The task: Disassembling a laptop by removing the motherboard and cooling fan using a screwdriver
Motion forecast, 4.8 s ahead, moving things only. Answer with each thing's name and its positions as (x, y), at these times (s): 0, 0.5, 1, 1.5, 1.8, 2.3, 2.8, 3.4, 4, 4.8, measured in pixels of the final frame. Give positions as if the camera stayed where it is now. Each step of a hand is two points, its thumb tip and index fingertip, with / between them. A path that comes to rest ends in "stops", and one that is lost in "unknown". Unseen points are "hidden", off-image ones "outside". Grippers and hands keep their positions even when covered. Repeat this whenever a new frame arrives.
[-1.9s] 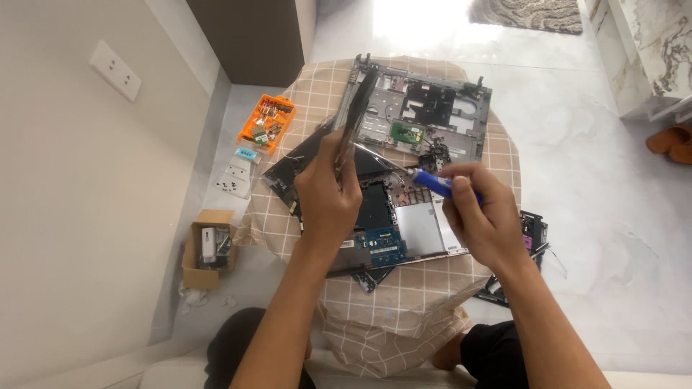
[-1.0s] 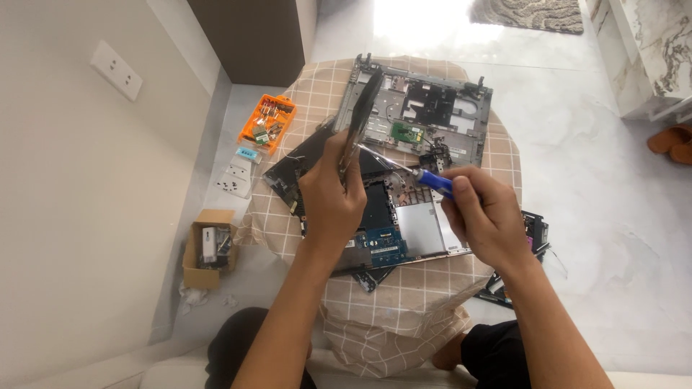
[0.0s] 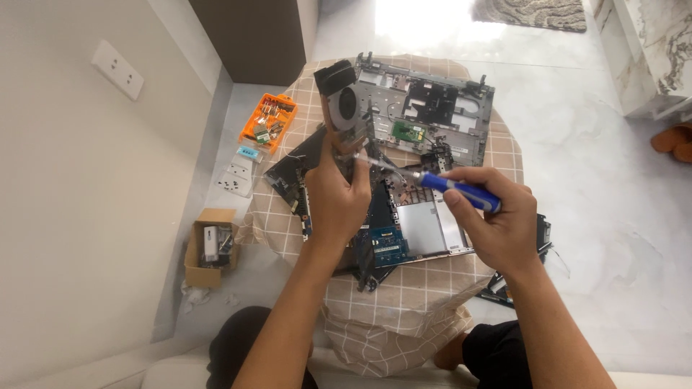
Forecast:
blue-handled screwdriver: (428, 180) (424, 184) (425, 186) (420, 190) (417, 191) (422, 183) stops
blue laptop motherboard: (365, 200) (366, 196) (353, 180) (353, 180) (353, 182) (363, 195) (366, 203) (354, 192) (353, 185) (349, 182)
cooling fan with copper heat pipe: (344, 105) (358, 108) (363, 111) (361, 110) (360, 111) (365, 113) (369, 121) (363, 116) stops
left hand: (358, 150)/(357, 137) (363, 156)/(357, 134) (355, 159)/(354, 133) (353, 159)/(353, 126) (354, 160)/(353, 124) (360, 164)/(354, 128) (371, 156)/(365, 142) (362, 151)/(357, 135) stops
right hand: (445, 189)/(445, 175) (442, 191)/(441, 180) (441, 196)/(439, 182) (449, 202)/(440, 181) (425, 205)/(433, 181) (433, 193)/(435, 181) (444, 193)/(437, 191) (437, 202)/(443, 180) (446, 198)/(435, 197) (464, 195)/(455, 167)

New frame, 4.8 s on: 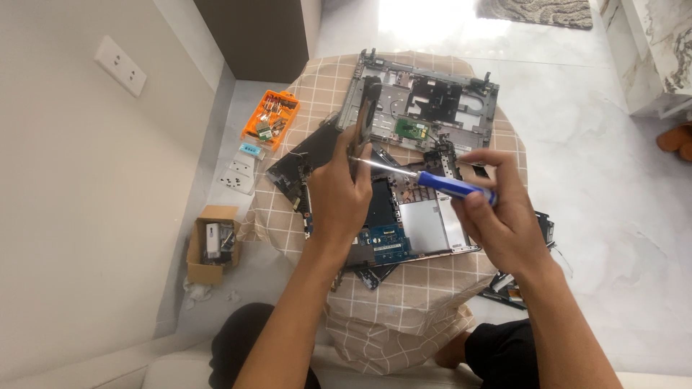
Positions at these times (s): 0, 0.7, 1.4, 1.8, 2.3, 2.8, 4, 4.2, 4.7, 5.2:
blue-handled screwdriver: (425, 179) (426, 181) (422, 183) (421, 183) (429, 178) (425, 184) (437, 182) (489, 172) (507, 148) (506, 145)
blue laptop motherboard: (354, 178) (354, 178) (352, 179) (352, 179) (356, 179) (356, 179) (358, 182) (378, 212) (391, 238) (395, 236)
cooling fan with copper heat pipe: (368, 110) (368, 110) (366, 110) (365, 108) (371, 111) (370, 111) (376, 113) (388, 124) (441, 162) (438, 156)
left hand: (365, 150)/(363, 127) (366, 149)/(360, 128) (365, 148)/(360, 127) (363, 148)/(359, 125) (368, 150)/(363, 127) (367, 150)/(363, 127) (373, 150)/(369, 132) (394, 157)/(389, 155) (440, 215)/(438, 192) (435, 225)/(434, 193)
right hand: (469, 192)/(460, 164) (441, 199)/(448, 180) (442, 195)/(444, 179) (440, 198)/(445, 181) (449, 197)/(464, 172) (454, 192)/(443, 187) (448, 184)/(442, 177) (462, 163)/(476, 157) (469, 154)/(458, 151) (466, 152)/(458, 152)

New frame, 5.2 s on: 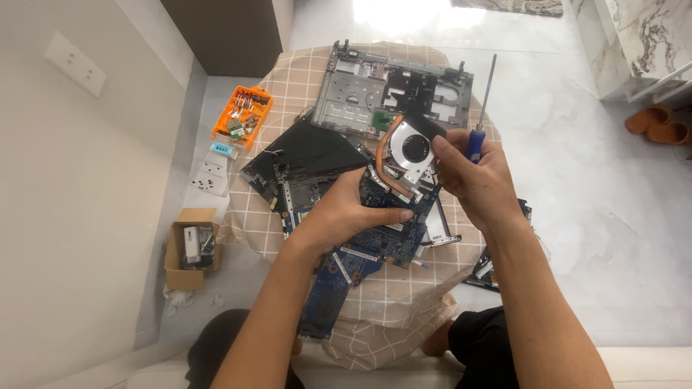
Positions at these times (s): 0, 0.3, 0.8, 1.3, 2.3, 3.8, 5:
blue-handled screwdriver: (477, 135) (482, 135) (479, 134) (467, 139) (496, 145) (555, 135) (507, 119)
blue laptop motherboard: (370, 233) (371, 232) (381, 233) (385, 233) (366, 201) (290, 164) (348, 170)
cooling fan with copper heat pipe: (411, 149) (411, 149) (409, 143) (410, 137) (457, 156) (520, 127) (464, 139)
left hand: (409, 220)/(408, 187) (412, 216)/(409, 181) (413, 211)/(412, 186) (408, 204)/(412, 184) (413, 198)/(426, 190) (325, 148)/(345, 135) (401, 171)/(410, 167)
right hand: (438, 144)/(431, 144) (438, 143)/(434, 142) (440, 142)/(434, 144) (436, 140)/(438, 160) (467, 154)/(448, 148) (531, 129)/(516, 127) (481, 115)/(483, 119)

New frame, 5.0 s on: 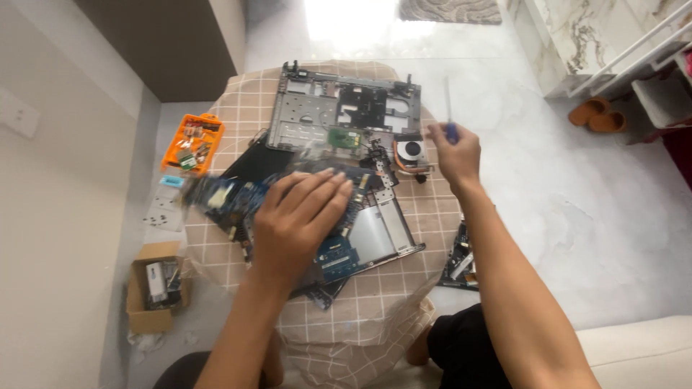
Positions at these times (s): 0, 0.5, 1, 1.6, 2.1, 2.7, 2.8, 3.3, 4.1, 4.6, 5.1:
blue-handled screwdriver: (450, 128) (411, 192) (404, 147) (398, 153) (402, 151) (419, 152) (421, 152) (419, 151) (399, 155) (438, 161) (445, 159)
blue laptop motherboard: (290, 199) (301, 179) (290, 182) (324, 187) (310, 181) (327, 193) (328, 194) (330, 202) (329, 198) (371, 143) (380, 187)
left hand: (344, 194)/(352, 189) (353, 221)/(361, 210) (294, 152)/(234, 124) (303, 167)/(286, 129) (296, 164)/(293, 136) (315, 181)/(318, 148) (314, 182)/(317, 146) (309, 176)/(318, 146) (301, 158)/(313, 143) (322, 194)/(320, 184) (323, 198)/(318, 184)
right hand: (426, 126)/(428, 129) (414, 166)/(367, 175) (377, 147)/(363, 143) (360, 163)/(364, 165) (370, 164)/(366, 161) (383, 166)/(376, 156) (383, 167)/(377, 155) (387, 173)/(382, 156) (364, 174)/(360, 164) (394, 166)/(398, 166) (387, 190)/(397, 150)

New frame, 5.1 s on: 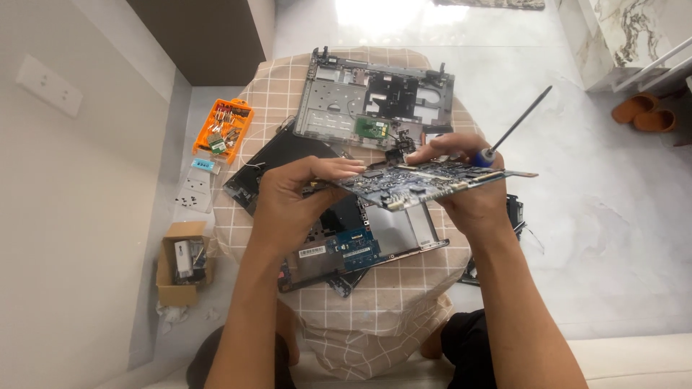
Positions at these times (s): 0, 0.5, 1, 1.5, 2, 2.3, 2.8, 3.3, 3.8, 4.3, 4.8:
blue-handled screwdriver: (487, 156) (482, 153) (476, 159) (454, 152) (447, 152) (450, 149) (454, 147) (478, 160) (478, 158) (472, 146) (468, 155)
blue laptop motherboard: (416, 182) (420, 183) (409, 147) (378, 146) (378, 148) (380, 145) (382, 143) (428, 166) (422, 171) (391, 141) (381, 138)
left hand: (357, 189)/(354, 175) (351, 186)/(351, 171) (356, 187)/(353, 175) (388, 181)/(379, 163) (383, 183)/(376, 162) (392, 180)/(383, 161) (354, 174)/(358, 165) (364, 182)/(367, 167) (368, 188)/(367, 173) (372, 176)/(370, 166) (354, 169)/(358, 158)
right hand: (423, 184)/(436, 143) (436, 180)/(436, 154) (416, 183)/(427, 164) (396, 166)/(407, 139) (401, 167)/(407, 141) (403, 162)/(410, 139) (405, 160)/(412, 136) (412, 166)/(432, 145) (410, 168)/(433, 156) (407, 151)/(422, 136) (418, 171)/(425, 159)

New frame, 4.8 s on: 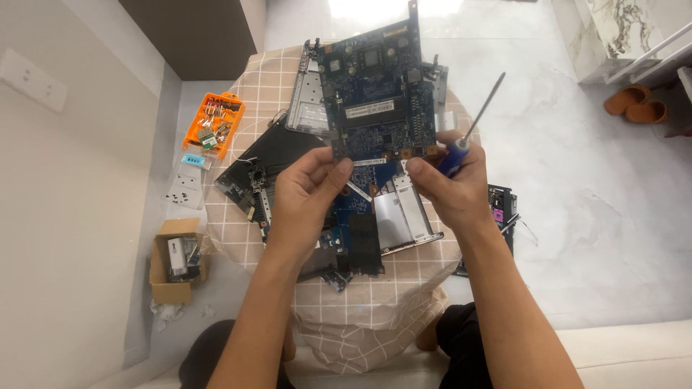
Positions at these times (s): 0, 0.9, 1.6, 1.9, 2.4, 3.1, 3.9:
blue-handled screwdriver: (461, 146) (469, 130) (463, 134) (437, 138) (409, 170) (464, 149) (461, 105)
blue laptop motherboard: (373, 130) (391, 122) (380, 117) (335, 100) (295, 86) (308, 146) (319, 126)
left hand: (345, 161)/(350, 151) (295, 149)/(353, 137) (368, 170)/(366, 130) (332, 148)/(332, 130) (308, 133)/(299, 104) (247, 143)/(251, 137) (286, 104)/(272, 107)
right hand: (411, 162)/(417, 151) (426, 129)/(423, 131) (417, 136)/(419, 130) (400, 143)/(388, 119) (367, 181)/(368, 164) (419, 132)/(418, 118) (425, 102)/(417, 102)

